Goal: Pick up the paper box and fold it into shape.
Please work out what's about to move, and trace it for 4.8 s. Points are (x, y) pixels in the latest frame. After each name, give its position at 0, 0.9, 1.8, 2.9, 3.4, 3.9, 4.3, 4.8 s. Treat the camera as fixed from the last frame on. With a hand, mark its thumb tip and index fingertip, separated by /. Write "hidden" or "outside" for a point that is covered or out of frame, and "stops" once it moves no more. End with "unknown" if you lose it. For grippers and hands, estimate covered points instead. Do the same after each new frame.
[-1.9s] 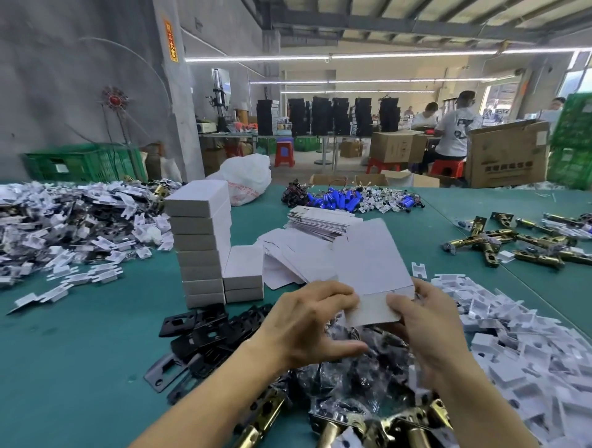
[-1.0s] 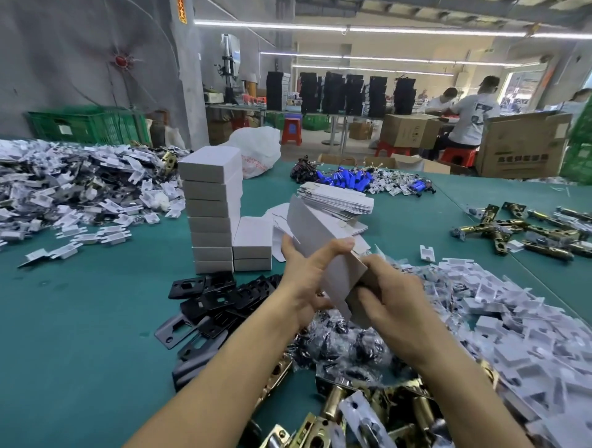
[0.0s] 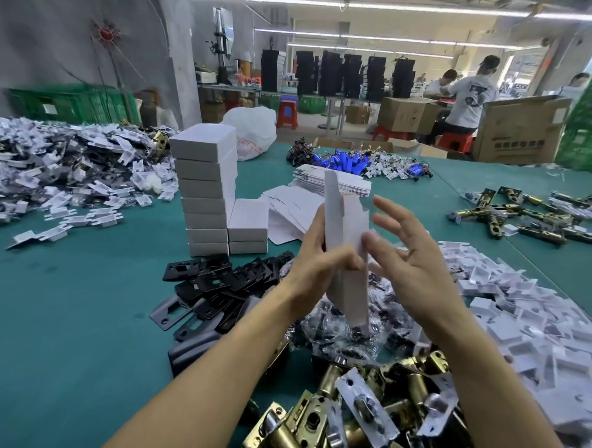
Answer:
white paper box: (346, 248) (348, 255) (361, 263) (354, 275) (352, 266) (368, 261) (368, 255) (369, 251)
left hand: (362, 262)/(358, 206) (341, 200)/(347, 211) (362, 217)/(344, 209) (340, 213)/(358, 208) (386, 275)/(357, 219) (381, 297)/(362, 222) (380, 285)/(357, 221) (380, 282)/(358, 205)
right hand: (365, 234)/(369, 196) (350, 244)/(371, 194) (373, 231)/(370, 199) (386, 253)/(378, 233) (373, 258)/(366, 242) (439, 205)/(434, 213) (397, 224)/(397, 235) (383, 232)/(389, 226)

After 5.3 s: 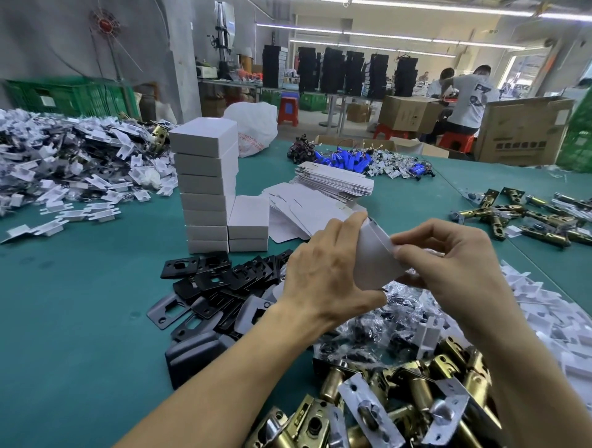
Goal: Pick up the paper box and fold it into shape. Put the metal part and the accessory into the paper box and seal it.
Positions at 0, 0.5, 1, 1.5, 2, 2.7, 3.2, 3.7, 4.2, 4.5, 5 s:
white paper box: (374, 257) (360, 242) (376, 222) (332, 241) (334, 233) (262, 186) (273, 177) (332, 201) (352, 258) (359, 257) (371, 257)
brass door latch: hidden hidden hidden (261, 372) (261, 372) (261, 372) (262, 359) (414, 217) (415, 215) (405, 218) hidden
left hand: (379, 291)/(361, 208) (386, 253)/(362, 193) (397, 243)/(346, 191) (333, 201)/(357, 219) (338, 211)/(366, 237) (293, 181)/(282, 183) (303, 173)/(276, 168) (347, 244)/(321, 190) (370, 296)/(365, 232) (374, 291)/(374, 231) (388, 303)/(384, 233)
right hand: (392, 247)/(391, 247) (371, 255)/(365, 217) (396, 232)/(420, 189) (340, 284)/(340, 249) (354, 263)/(349, 237) (301, 276)/(316, 266) (274, 345)/(264, 327) (421, 210)/(434, 191) (420, 198)/(437, 181) (404, 207)/(411, 191) (381, 227)/(380, 225)

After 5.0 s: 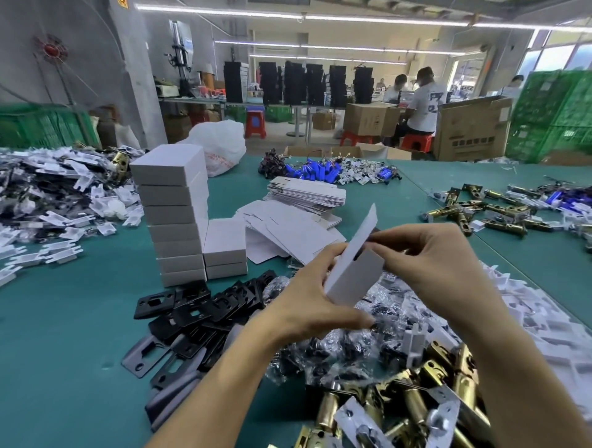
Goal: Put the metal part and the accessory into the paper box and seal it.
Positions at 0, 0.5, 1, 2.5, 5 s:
white paper box: (352, 272) (314, 241) (310, 237) (318, 236) hidden
left hand: (373, 318)/(361, 247) (329, 266)/(334, 238) (332, 250)/(321, 233) (341, 271)/(332, 257) unknown
right hand: (357, 245)/(357, 243) (411, 242)/(398, 246) (461, 285)/(449, 278) (366, 165)/(359, 149) (220, 285)/(218, 282)

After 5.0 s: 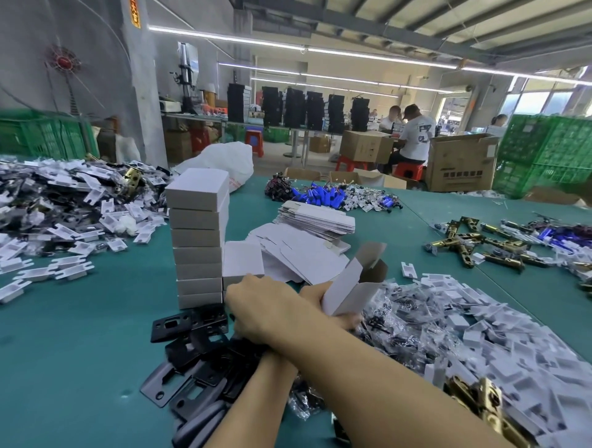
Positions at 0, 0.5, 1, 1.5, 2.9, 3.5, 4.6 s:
white paper box: hidden (334, 262) (336, 277) (341, 284) (342, 291) (356, 313) (371, 309)
black metal strike plate: hidden (395, 220) (366, 251) hidden hidden hidden hidden
small clear bag of screws: hidden hidden hidden hidden (401, 271) (374, 285) hidden
right hand: (245, 311)/(243, 308) (410, 218)/(394, 206) (372, 256)/(356, 250) (352, 264)/(338, 263) (400, 268)/(395, 262) (372, 289)/(374, 277) (393, 303)/(396, 253)

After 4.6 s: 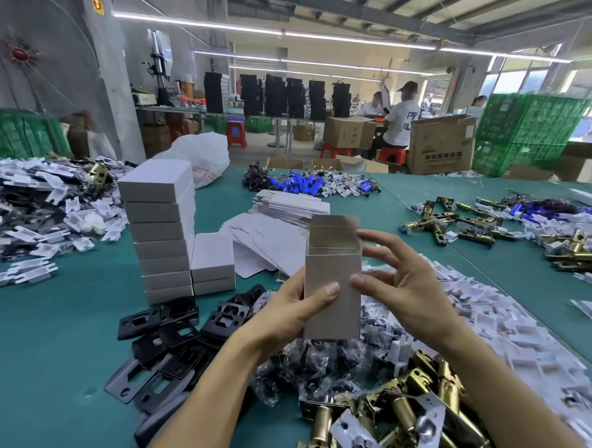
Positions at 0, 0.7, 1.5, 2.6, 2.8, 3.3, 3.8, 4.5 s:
white paper box: (333, 291) (344, 303) (343, 309) (348, 317) (346, 317) stops
left hand: (341, 284)/(342, 265) (343, 283)/(322, 252) (331, 275)/(342, 279) (347, 281)/(321, 261) (344, 289)/(337, 267) (341, 278)/(339, 271) (339, 277)/(338, 271) (350, 282)/(343, 256)
right hand: (353, 284)/(354, 234) (361, 293)/(358, 274) (351, 302)/(347, 270) (359, 284)/(347, 278) (358, 287)/(346, 274) (350, 280)/(345, 276) (360, 270)/(350, 262) (352, 280)/(338, 268)

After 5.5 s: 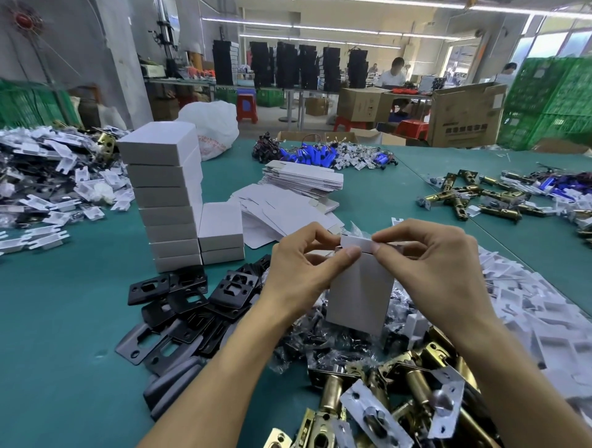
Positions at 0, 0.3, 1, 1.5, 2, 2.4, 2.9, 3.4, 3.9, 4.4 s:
white paper box: (360, 288) (356, 290) (359, 290) (365, 292) (372, 285) (372, 286) (374, 287) (362, 282) (367, 285) (374, 287)
left hand: (358, 248)/(342, 251) (345, 236)/(337, 235) (339, 239)/(342, 235) (380, 283)/(359, 234) (413, 315)/(369, 248) (397, 308)/(369, 265) (403, 310)/(373, 270) (392, 290)/(346, 203) (397, 305)/(356, 224) (406, 309)/(365, 226)
right hand: (373, 245)/(371, 240) (366, 248)/(361, 245) (357, 255)/(354, 242) (362, 241)/(368, 247) (364, 242)/(378, 252) (368, 243)/(371, 244) (375, 244)/(379, 250) (365, 254)/(359, 234) (356, 243)/(366, 244) (364, 237)/(375, 243)

